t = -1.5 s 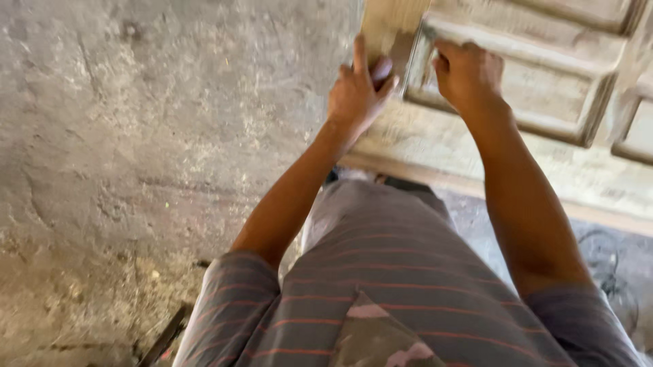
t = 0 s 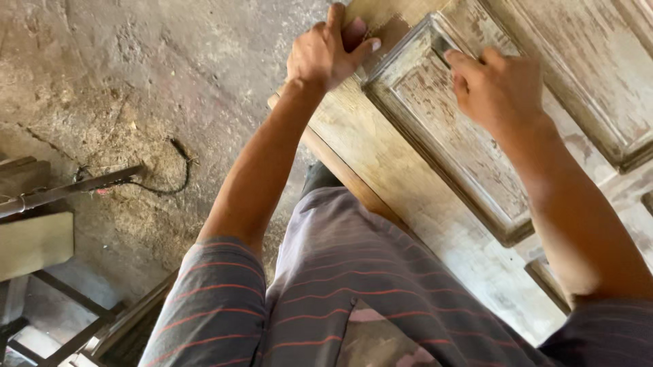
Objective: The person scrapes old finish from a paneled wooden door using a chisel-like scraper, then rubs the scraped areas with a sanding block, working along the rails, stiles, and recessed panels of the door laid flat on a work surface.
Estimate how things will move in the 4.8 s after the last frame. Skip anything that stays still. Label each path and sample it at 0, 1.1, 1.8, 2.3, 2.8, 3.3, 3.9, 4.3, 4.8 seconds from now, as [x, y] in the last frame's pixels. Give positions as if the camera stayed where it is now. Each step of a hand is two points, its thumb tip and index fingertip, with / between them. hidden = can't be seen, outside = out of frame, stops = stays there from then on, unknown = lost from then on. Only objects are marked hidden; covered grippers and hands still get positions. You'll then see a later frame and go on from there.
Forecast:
chisel-like metal scraper: [445, 52] [442, 64] [439, 102] [424, 86] [441, 100] [411, 82] [438, 153] [456, 169] [445, 177]
left hand: [374, 41]/[340, 11] [376, 35]/[339, 34] [374, 35]/[341, 23] [375, 35]/[337, 38] [375, 33]/[343, 7] [377, 30]/[343, 18] [374, 35]/[342, 32] [370, 29]/[335, 14] [366, 53]/[344, 12]
right hand: [465, 75]/[457, 64] [457, 98]/[449, 84] [444, 117]/[439, 103] [444, 117]/[437, 107] [449, 118]/[443, 103] [429, 117]/[423, 102] [442, 171]/[436, 157] [445, 179]/[444, 160] [436, 194]/[445, 182]

